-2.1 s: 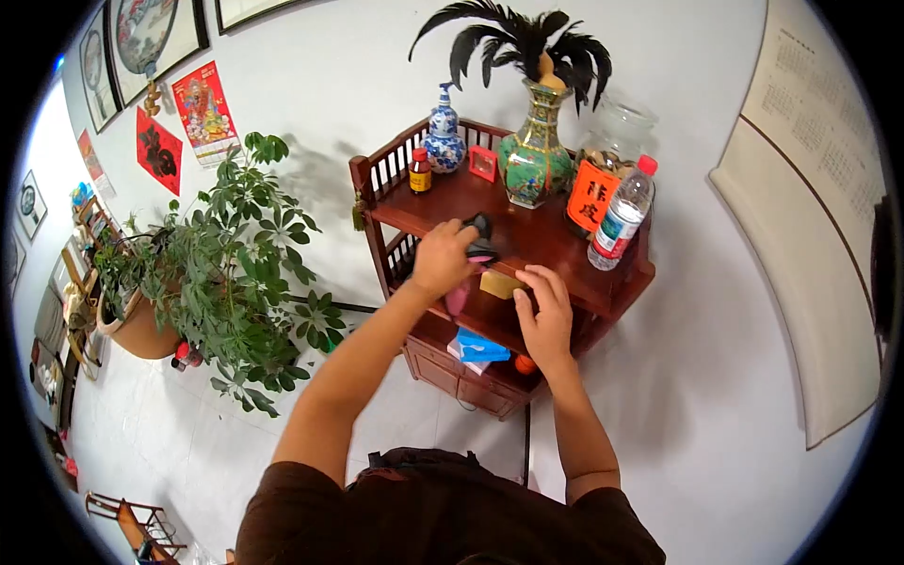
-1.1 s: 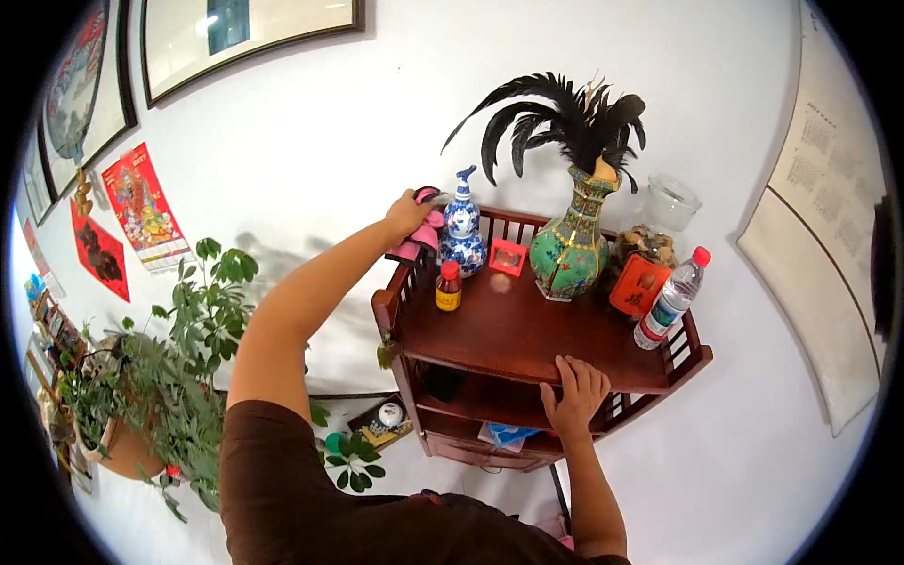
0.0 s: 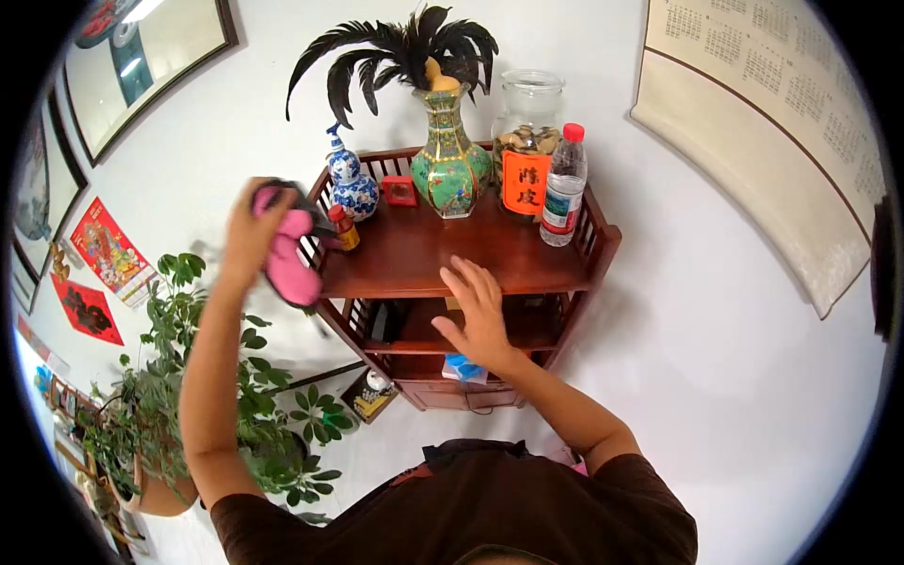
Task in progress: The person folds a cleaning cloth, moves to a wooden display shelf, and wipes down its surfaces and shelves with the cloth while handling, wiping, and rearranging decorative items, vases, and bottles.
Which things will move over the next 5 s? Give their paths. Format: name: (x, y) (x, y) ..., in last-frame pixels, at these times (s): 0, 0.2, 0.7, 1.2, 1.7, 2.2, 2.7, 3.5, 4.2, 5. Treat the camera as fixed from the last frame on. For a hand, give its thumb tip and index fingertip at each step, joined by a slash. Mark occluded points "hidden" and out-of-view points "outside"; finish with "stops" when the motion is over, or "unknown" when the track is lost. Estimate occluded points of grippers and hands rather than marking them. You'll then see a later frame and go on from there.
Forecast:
pink and grey cleaning cloth: (290, 247) (431, 284) (505, 278) (480, 310) (462, 333) (457, 369) (452, 360) (466, 323) (484, 311) (541, 299)
left hand: (289, 195)/(283, 190) (410, 228)/(430, 237) (492, 235)/(504, 246) (457, 259)/(470, 265) (445, 319)/(454, 317) (390, 325)/(410, 328) (362, 311)/(379, 324) (472, 383)/(464, 350) (466, 315)/(472, 292) (457, 116)/(430, 109)
right hand: (434, 316)/(448, 269) (419, 301)/(446, 241) (507, 275)/(504, 242) (511, 281)/(500, 263) (491, 306)/(495, 276) (523, 325)/(516, 275) (513, 354)/(508, 328) (484, 316)/(472, 287) (495, 322)/(477, 302) (561, 309)/(551, 287)

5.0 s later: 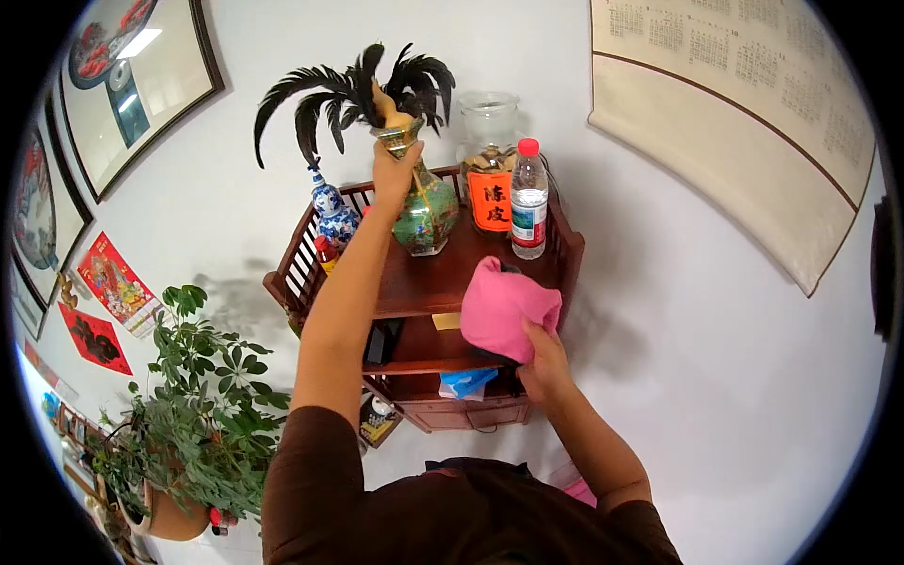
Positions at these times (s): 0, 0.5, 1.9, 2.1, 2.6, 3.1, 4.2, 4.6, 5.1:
pink and grey cleaning cloth: (506, 309) (417, 176) (428, 204) (440, 222) (434, 213) (408, 181) (404, 254) (383, 225) (402, 267)
green vase with black feathers: (420, 201) (398, 220) (406, 210) (403, 216) (410, 215) (408, 222) (401, 207) (396, 181) (421, 202)
left hand: (420, 145)/(398, 140) (390, 162)/(385, 150) (395, 184)/(380, 162) (387, 165)/(395, 161) (397, 162)/(397, 158) (381, 165)/(390, 161) (347, 168)/(380, 169) (355, 166)/(379, 176) (415, 173)/(395, 158)
right hand: (525, 318)/(516, 298) (418, 204)/(422, 161) (440, 235)/(425, 207) (457, 254)/(445, 224) (449, 243)/(433, 217) (428, 206)/(416, 173) (416, 278)/(399, 263) (385, 262)/(371, 244) (400, 298)/(384, 284)

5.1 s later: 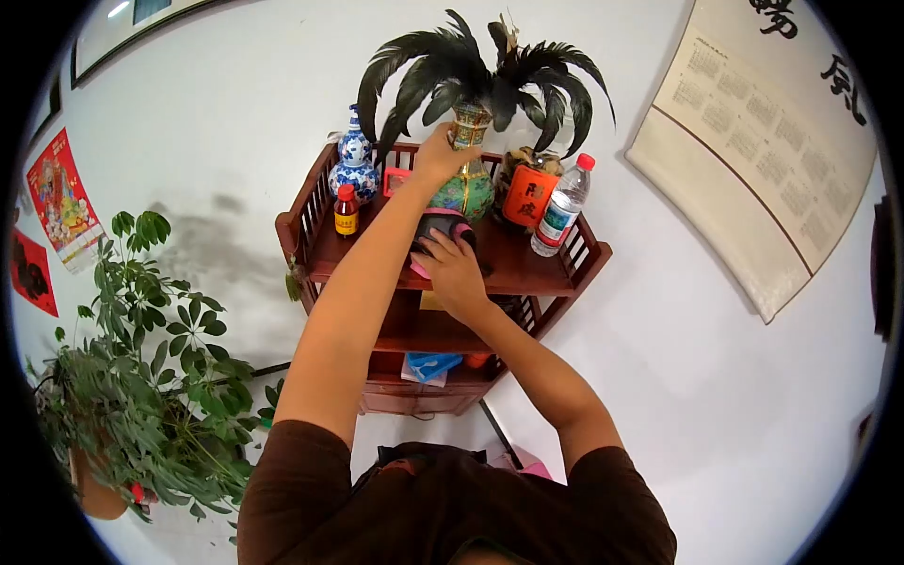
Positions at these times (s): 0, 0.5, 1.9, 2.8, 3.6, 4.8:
pink and grey cleaning cloth: (441, 239) (506, 205) (505, 264) (455, 199) (459, 205) (497, 256)
green vase with black feathers: (463, 178) (471, 153) (444, 172) (386, 157) (407, 162) (467, 168)
left hand: (480, 150)/(453, 128) (488, 108)/(461, 97) (447, 94)/(418, 90) (381, 96)/(364, 90) (408, 102)/(390, 94) (482, 131)/(462, 116)
right hand: (431, 271)/(417, 252) (496, 240)/(500, 204) (506, 278)/(505, 251) (441, 212)/(435, 202) (452, 219)/(438, 206) (495, 275)/(484, 263)

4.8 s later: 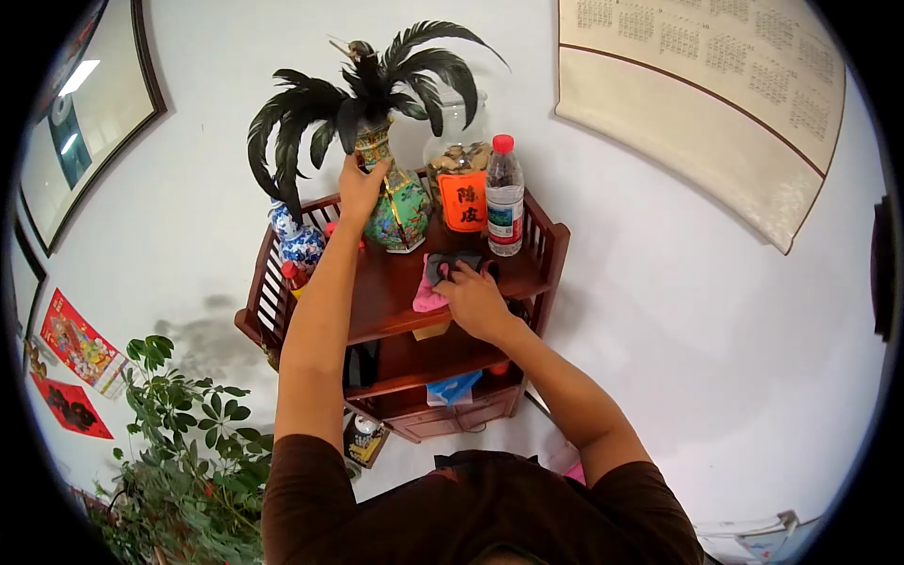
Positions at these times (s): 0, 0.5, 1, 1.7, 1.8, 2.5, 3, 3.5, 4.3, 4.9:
pink and grey cleaning cloth: (449, 278) (448, 278) (449, 275) (520, 285) (568, 265) (471, 323) (495, 258) (461, 262) (466, 266) (462, 271)
plastic water bottle with red cap: (504, 198) (504, 198) (504, 198) (505, 208) (504, 203) (466, 338) (319, 282) (311, 269) (284, 285) (280, 286)
left hand: (387, 158)/(368, 150) (387, 164)/(373, 155) (413, 184)/(388, 178) (517, 151)/(494, 141) (512, 155)/(497, 148) (408, 275)/(392, 233) (287, 233)/(268, 219) (283, 216)/(269, 211) (258, 229)/(235, 225) (258, 233)/(228, 232)
right hand: (452, 298)/(439, 289) (457, 298)/(442, 286) (452, 297)/(439, 284) (526, 302)/(518, 281) (569, 293)/(570, 270) (491, 325)/(467, 326) (501, 277)/(491, 258) (470, 281)/(467, 272) (472, 285)/(469, 276) (468, 289)/(462, 277)

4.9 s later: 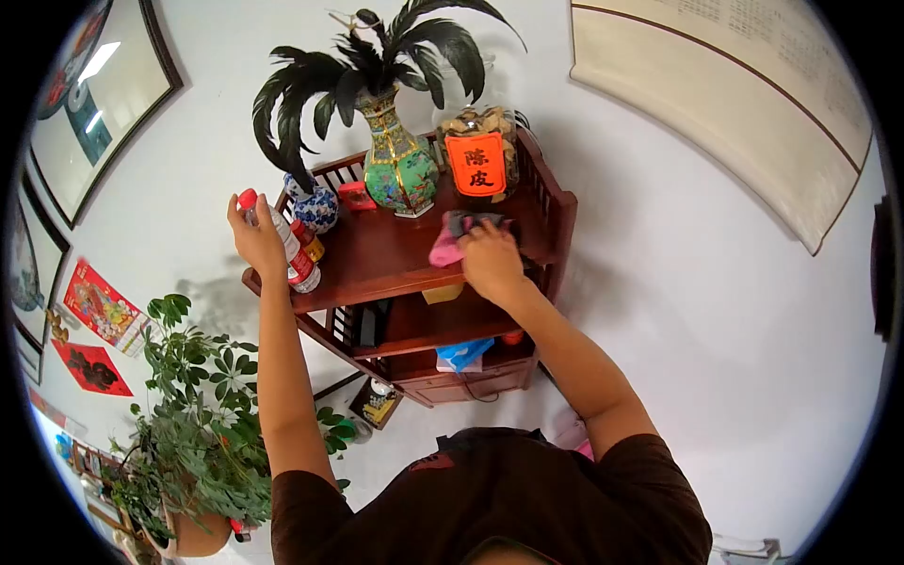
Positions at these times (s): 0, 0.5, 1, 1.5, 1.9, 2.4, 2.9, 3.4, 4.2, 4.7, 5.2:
pink and grey cleaning cloth: (466, 236) (488, 240) (502, 265) (549, 231) (517, 108) (526, 112) (535, 146) (520, 142) (484, 186) (503, 249) (602, 215)
glass jar with orange label: (476, 143) (476, 143) (479, 141) (488, 148) (473, 152) (469, 153) (467, 151) (460, 145) (478, 129) (477, 137) (501, 138)
left hand: (262, 196)/(235, 196) (456, 182)/(440, 151) (486, 87)/(433, 88) (501, 103)/(451, 81) (479, 122)/(445, 103) (481, 117)/(452, 98) (468, 117)/(441, 93) (470, 109)/(439, 90) (487, 92)/(440, 85) (474, 109)/(431, 91) (523, 266)/(526, 231)
right hand: (471, 255)/(467, 242) (488, 267)/(481, 248) (512, 301)/(502, 278) (558, 256)/(555, 229) (520, 136)/(521, 115) (517, 148)/(522, 125) (522, 163)/(529, 147) (500, 177)/(515, 148) (471, 221)/(461, 195) (508, 276)/(505, 263) (596, 253)/(605, 227)

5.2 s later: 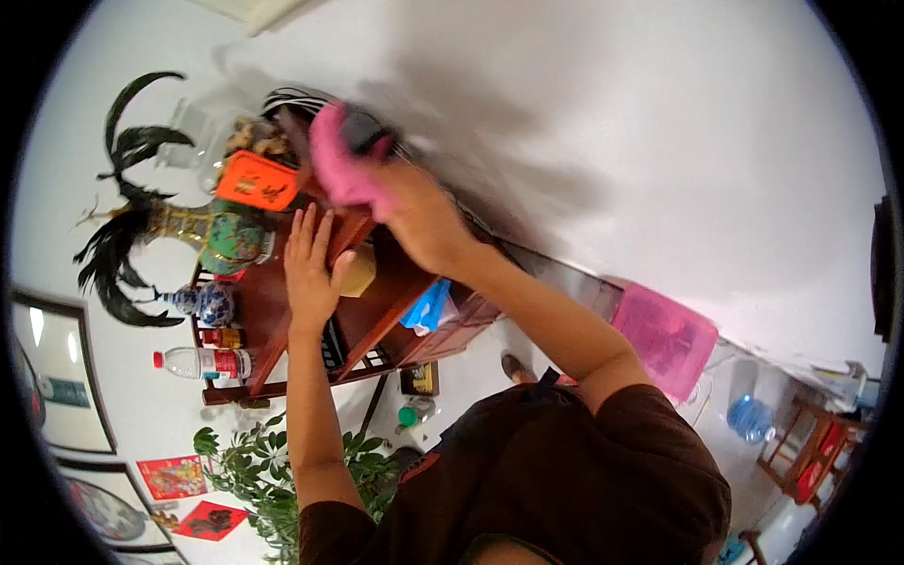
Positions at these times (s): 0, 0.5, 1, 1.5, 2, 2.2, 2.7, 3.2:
pink and grey cleaning cloth: (349, 155) (384, 183) (396, 147) (333, 146) (481, 243) (455, 223) (269, 339) (265, 382)
left hand: (350, 250)/(328, 212) (351, 248)/(332, 214) (353, 248)/(332, 216) (356, 246)/(329, 216) (352, 250)/(321, 224) (345, 259)/(318, 237) (336, 395)/(318, 393) (369, 451)/(364, 447)
right hand: (377, 203)/(363, 165) (393, 195)/(381, 168) (400, 159)/(410, 127) (350, 155)/(333, 137) (481, 249)/(474, 239) (461, 245)/(461, 221) (288, 344)/(262, 349) (283, 383)/(271, 388)

